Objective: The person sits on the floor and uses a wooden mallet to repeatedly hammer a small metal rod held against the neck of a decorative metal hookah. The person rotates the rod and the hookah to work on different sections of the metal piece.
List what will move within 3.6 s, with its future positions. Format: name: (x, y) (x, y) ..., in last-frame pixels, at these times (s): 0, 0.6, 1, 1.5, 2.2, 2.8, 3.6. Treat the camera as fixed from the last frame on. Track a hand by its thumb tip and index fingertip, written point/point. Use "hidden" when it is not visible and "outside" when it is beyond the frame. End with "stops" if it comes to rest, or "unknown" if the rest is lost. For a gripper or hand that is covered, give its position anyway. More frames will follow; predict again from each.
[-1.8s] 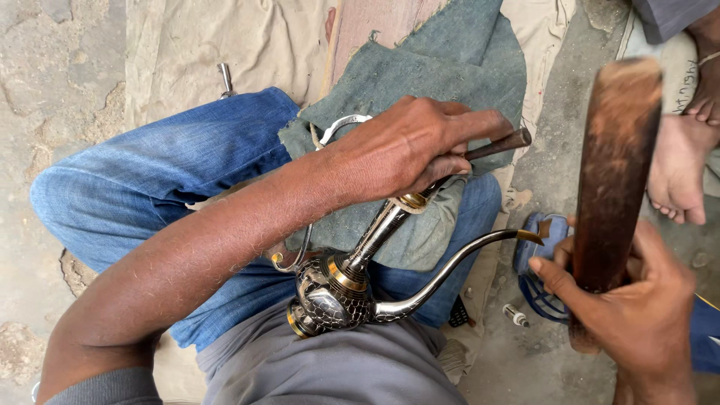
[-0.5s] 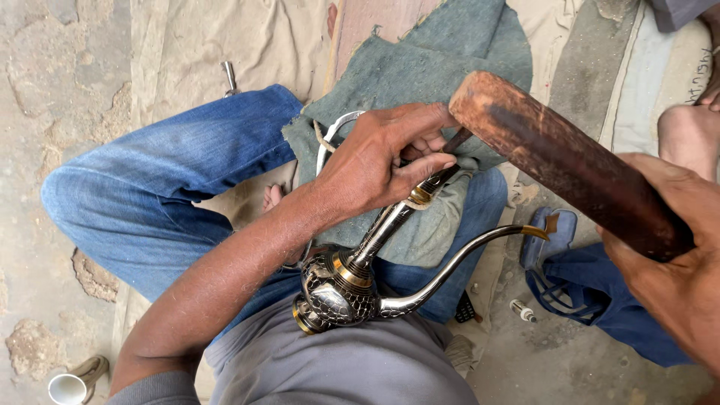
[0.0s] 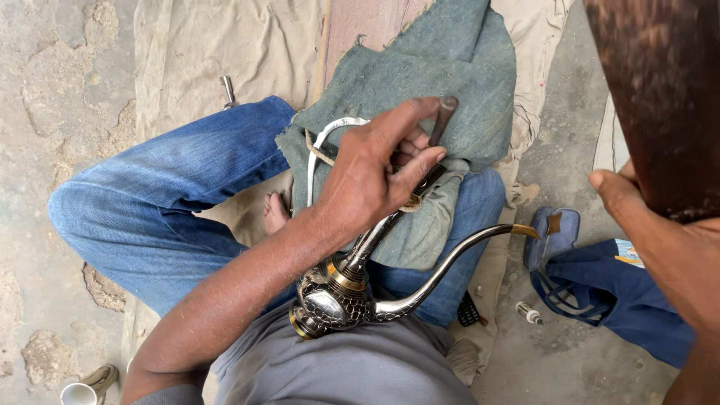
dark wooden mallet stick: (669, 113) (536, 153) (646, 233) (623, 268) (489, 151) (573, 233) (505, 255)
small metal chisel rod: (439, 127) (432, 146) (460, 153) (405, 134) (382, 158) (450, 174) (325, 179)
left hand: (443, 157)/(441, 111) (437, 170)/(433, 127) (448, 175)/(468, 134) (427, 164)/(427, 131) (403, 173)/(378, 151) (440, 192)/(460, 162) (340, 215)/(339, 208)
right hand: (600, 181)/(607, 175) (569, 186)/(575, 137) (581, 237)/(586, 238) (572, 261)/(586, 260) (562, 189)/(565, 125) (552, 263)/(589, 247) (466, 265)/(484, 257)

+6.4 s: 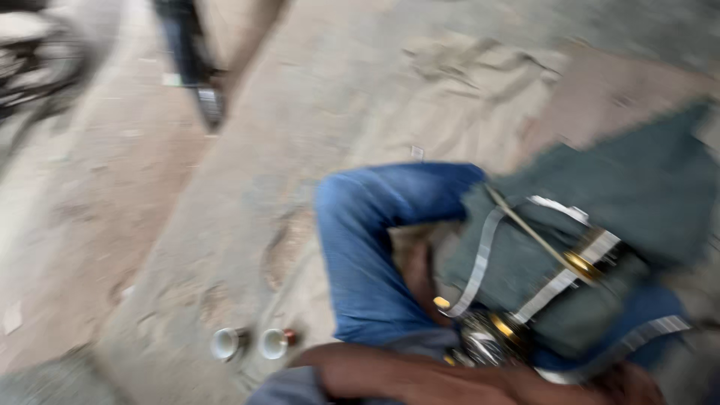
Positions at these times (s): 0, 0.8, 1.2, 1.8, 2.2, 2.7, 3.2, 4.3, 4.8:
small metal chisel rod: hidden (603, 216) (687, 244) outside (700, 272) (657, 245) (642, 245) (620, 231) (620, 232)
engraved metal hookah with curved spout: (513, 322) (525, 333) (523, 339) stops
left hand: outside (601, 246)/(606, 236) (651, 259)/(698, 233) (673, 282)/outside (660, 276)/outside (643, 260)/(682, 232) (628, 261)/(652, 234) (626, 257)/(625, 217) (623, 258)/(628, 215)
right hand: (603, 341)/(608, 329) (594, 260)/(641, 227) outside outside outside outside outside outside outside

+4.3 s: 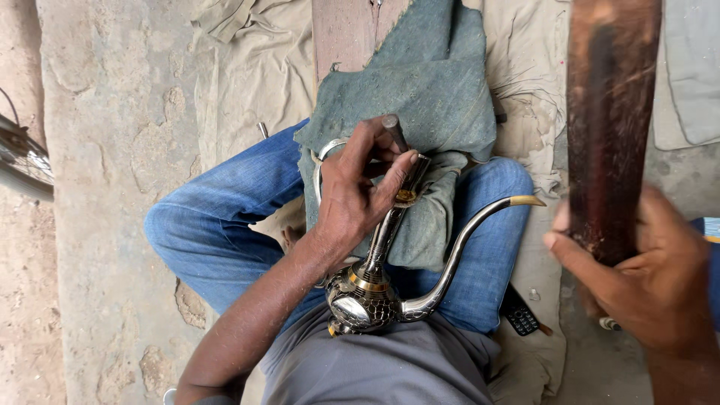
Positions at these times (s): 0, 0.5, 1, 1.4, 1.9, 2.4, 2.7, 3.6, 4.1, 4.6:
dark wooden mallet stick: (610, 135) (540, 121) (541, 140) (547, 168) (562, 181) (544, 208) (617, 240) (533, 268) (517, 261) (547, 243)
small metal chisel rod: (397, 137) (398, 138) (418, 142) (427, 155) (434, 158) (437, 164) (452, 163) (477, 198) (484, 189) (476, 172)
left hand: (414, 159)/(394, 122) (414, 160)/(395, 119) (419, 164)/(416, 129) (421, 173)/(427, 143) (427, 176)/(436, 144) (427, 182)/(437, 153) (442, 175)/(462, 149) (468, 172)/(470, 186) (466, 172)/(467, 164) (443, 152)/(466, 156)
right hand: (554, 238)/(582, 177) (586, 192)/(605, 111) (579, 211)/(583, 142) (576, 225)/(591, 163) (572, 239)/(593, 180) (584, 257)/(602, 210) (538, 269)/(560, 254) (469, 311)/(493, 281) (485, 310)/(504, 282) (509, 293)/(526, 265)

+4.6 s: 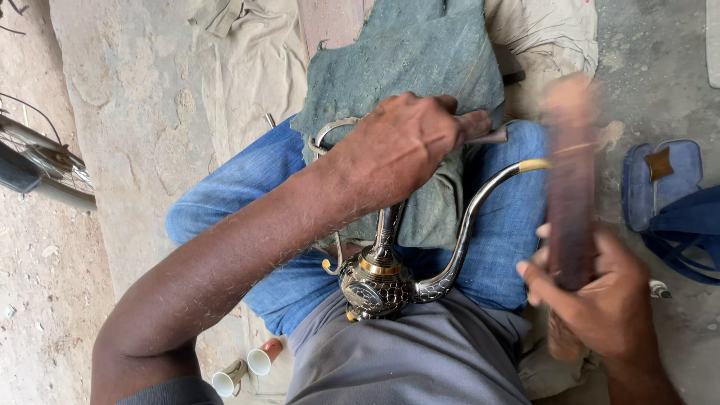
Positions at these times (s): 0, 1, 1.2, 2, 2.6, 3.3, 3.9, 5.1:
dark wooden mallet stick: (570, 208) (528, 100) (538, 153) (533, 223) (518, 241) (534, 237) (611, 211) (513, 102)
small metal chisel rod: (481, 138) (400, 137) (395, 136) (475, 153) (474, 173) (482, 165) (478, 145) (402, 117)
left hand: (442, 121)/(469, 122) (406, 153)/(394, 122) (412, 147)/(399, 114) (460, 130)/(503, 131) (466, 142)/(466, 159) (478, 132)/(462, 148) (448, 120)/(485, 120) (411, 139)/(397, 98)
right hand: (530, 265)/(548, 235) (587, 185)/(592, 94) (594, 210)/(627, 136) (501, 266)/(524, 243) (488, 275)/(506, 263) (484, 266)/(508, 259) (509, 249)/(531, 233) (583, 139)/(572, 55)

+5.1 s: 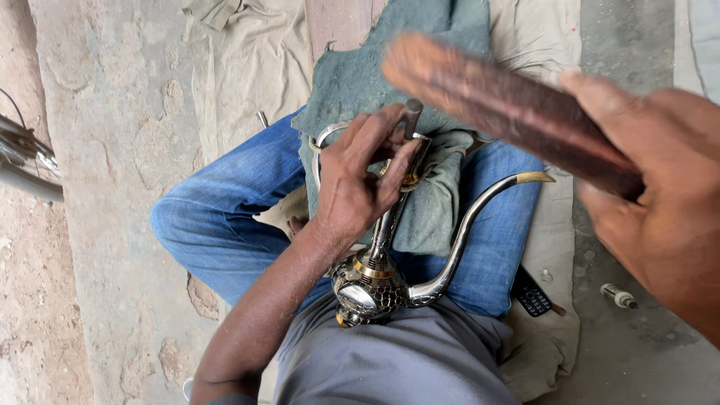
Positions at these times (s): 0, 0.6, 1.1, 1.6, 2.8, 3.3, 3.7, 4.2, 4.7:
dark wooden mallet stick: (520, 116) (592, 238) (544, 145) (479, 182) (504, 207) (581, 190) (553, 212) (534, 229) (543, 245)
small metal chisel rod: (408, 124) (364, 138) (387, 146) hidden hidden (442, 129) (465, 142) (480, 164) (481, 153)
left hand: (415, 145)/(405, 104) (386, 162)/(369, 142) (404, 161)/(388, 132) (393, 177)/(379, 166) (404, 194)/(408, 169) (436, 147)/(462, 111) (444, 143)/(483, 121) (462, 139)/(496, 143) (461, 141)/(493, 135)
right hand: (581, 155)/(579, 77) (500, 239)/(518, 231) (568, 206)/(597, 151) (562, 197)/(537, 145) (580, 221)/(566, 174) (512, 244)/(543, 209) (499, 255)/(531, 238) (492, 259)/(516, 247) (489, 260)/(511, 253)

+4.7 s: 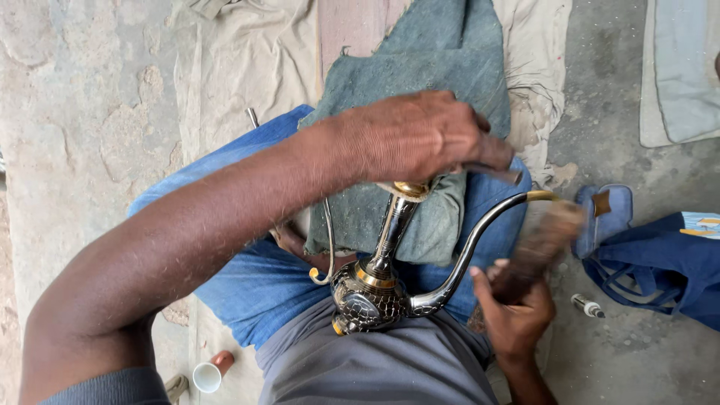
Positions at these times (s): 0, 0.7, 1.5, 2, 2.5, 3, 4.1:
dark wooden mallet stick: (531, 259) (581, 198) (600, 178) (519, 229) (516, 231) (639, 204) (653, 100)
small metal chisel rod: (489, 171) (484, 149) (396, 140) (380, 186) (418, 119) (488, 125) (477, 126)
left hand: (471, 158)/(501, 154) (461, 153)/(492, 136) (405, 170)/(401, 127) (369, 204)/(385, 173) (422, 159)/(424, 114) (465, 147)/(505, 104) (448, 156)/(473, 104)
right hand: (479, 272)/(500, 266) (536, 254)/(561, 240) (538, 239)/(567, 228) (465, 248)/(484, 241) (473, 247)/(486, 236) (540, 261)/(574, 233) (595, 198)/(626, 177)

